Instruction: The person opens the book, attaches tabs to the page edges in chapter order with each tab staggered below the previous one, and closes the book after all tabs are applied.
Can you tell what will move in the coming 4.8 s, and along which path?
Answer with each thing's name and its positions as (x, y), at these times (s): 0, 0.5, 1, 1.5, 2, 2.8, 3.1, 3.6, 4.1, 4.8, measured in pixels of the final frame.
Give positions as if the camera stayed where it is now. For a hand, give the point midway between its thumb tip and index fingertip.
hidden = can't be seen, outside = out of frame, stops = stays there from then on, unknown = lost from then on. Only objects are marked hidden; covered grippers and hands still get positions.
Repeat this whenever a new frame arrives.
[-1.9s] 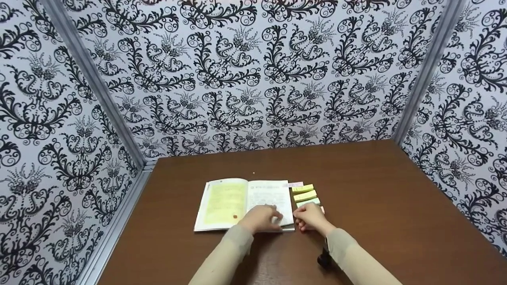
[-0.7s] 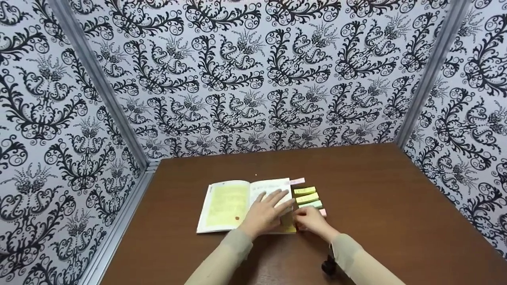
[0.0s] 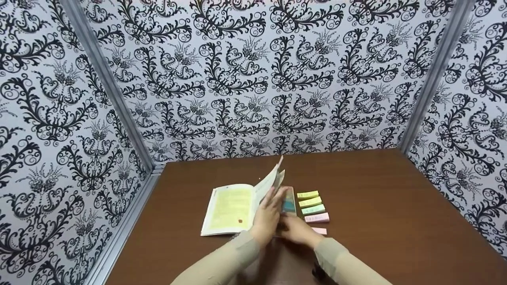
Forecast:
right hand: (276, 228) (271, 224) (270, 226) (271, 226) (251, 228) (247, 204) (250, 198) (249, 194) (247, 209) (246, 241)

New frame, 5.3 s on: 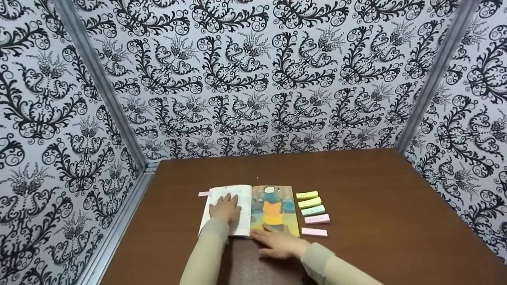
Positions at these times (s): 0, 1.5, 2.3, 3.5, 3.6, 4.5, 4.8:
yellow sticky tab pad: (307, 195) (307, 195) (307, 195) (307, 195) (307, 195) (304, 191) (297, 190)
left hand: (240, 204) (293, 196) (298, 197) (297, 197) (297, 197) (294, 197) (289, 196)
right hand: (254, 246) (295, 251) (302, 251) (299, 252) (299, 252) stops

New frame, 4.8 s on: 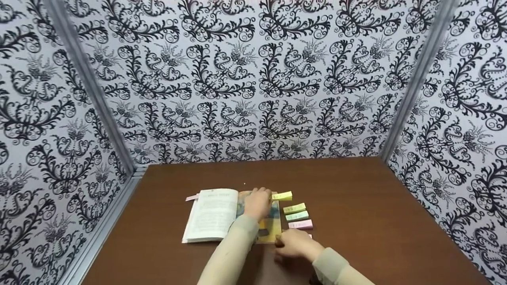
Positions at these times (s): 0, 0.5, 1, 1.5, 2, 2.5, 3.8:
yellow sticky tab pad: (281, 196) (277, 197) (273, 199) (273, 198) (272, 198) (274, 201) (274, 203)
left hand: (273, 202) (266, 204) stops
right hand: (280, 253) (277, 245) (289, 203) (286, 199) (284, 198) stops

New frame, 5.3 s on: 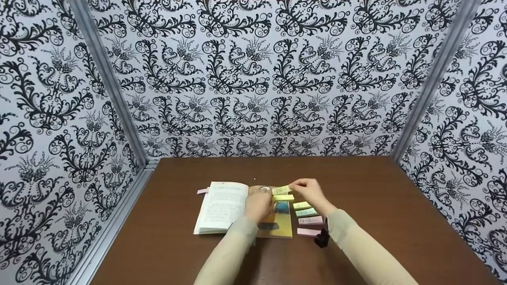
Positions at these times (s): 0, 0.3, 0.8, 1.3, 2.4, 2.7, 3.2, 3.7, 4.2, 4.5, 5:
yellow sticky tab pad: (284, 198) (292, 201) (314, 231) (314, 239) (313, 241) (312, 241) (308, 241) stops
single yellow sticky tab: (281, 190) (292, 186) (299, 187) (299, 188) (299, 192) (299, 192) (298, 192) (295, 194) stops
left hand: (273, 201) (282, 204) (301, 229) (301, 237) (298, 242) (300, 240) (293, 214) (287, 202) (287, 205) stops
right hand: (291, 189) (304, 186) (311, 188) (311, 190) (310, 192) (310, 193) (308, 193) (305, 196) stops

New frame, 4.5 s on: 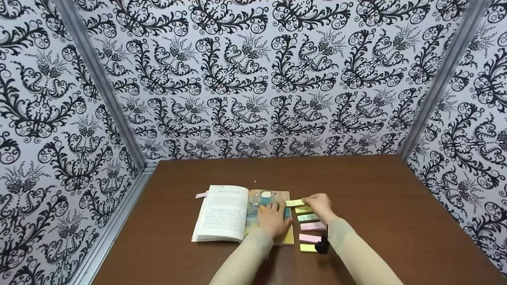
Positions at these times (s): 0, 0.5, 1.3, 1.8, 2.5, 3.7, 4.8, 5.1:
left hand: (290, 211) (291, 213) (291, 214) (290, 214) (290, 215) (292, 216) (287, 244) (285, 244)
right hand: (305, 204) (305, 204) (305, 204) (304, 207) (305, 209) (305, 210) (309, 205) (309, 214)

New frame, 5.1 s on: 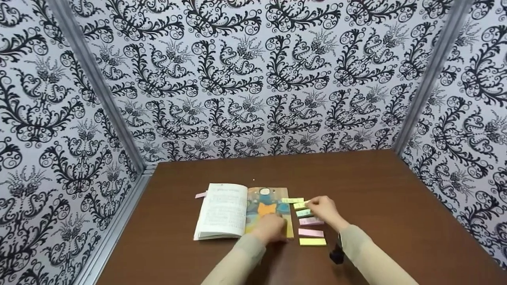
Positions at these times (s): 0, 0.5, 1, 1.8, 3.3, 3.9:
right hand: (307, 209) (297, 233) stops

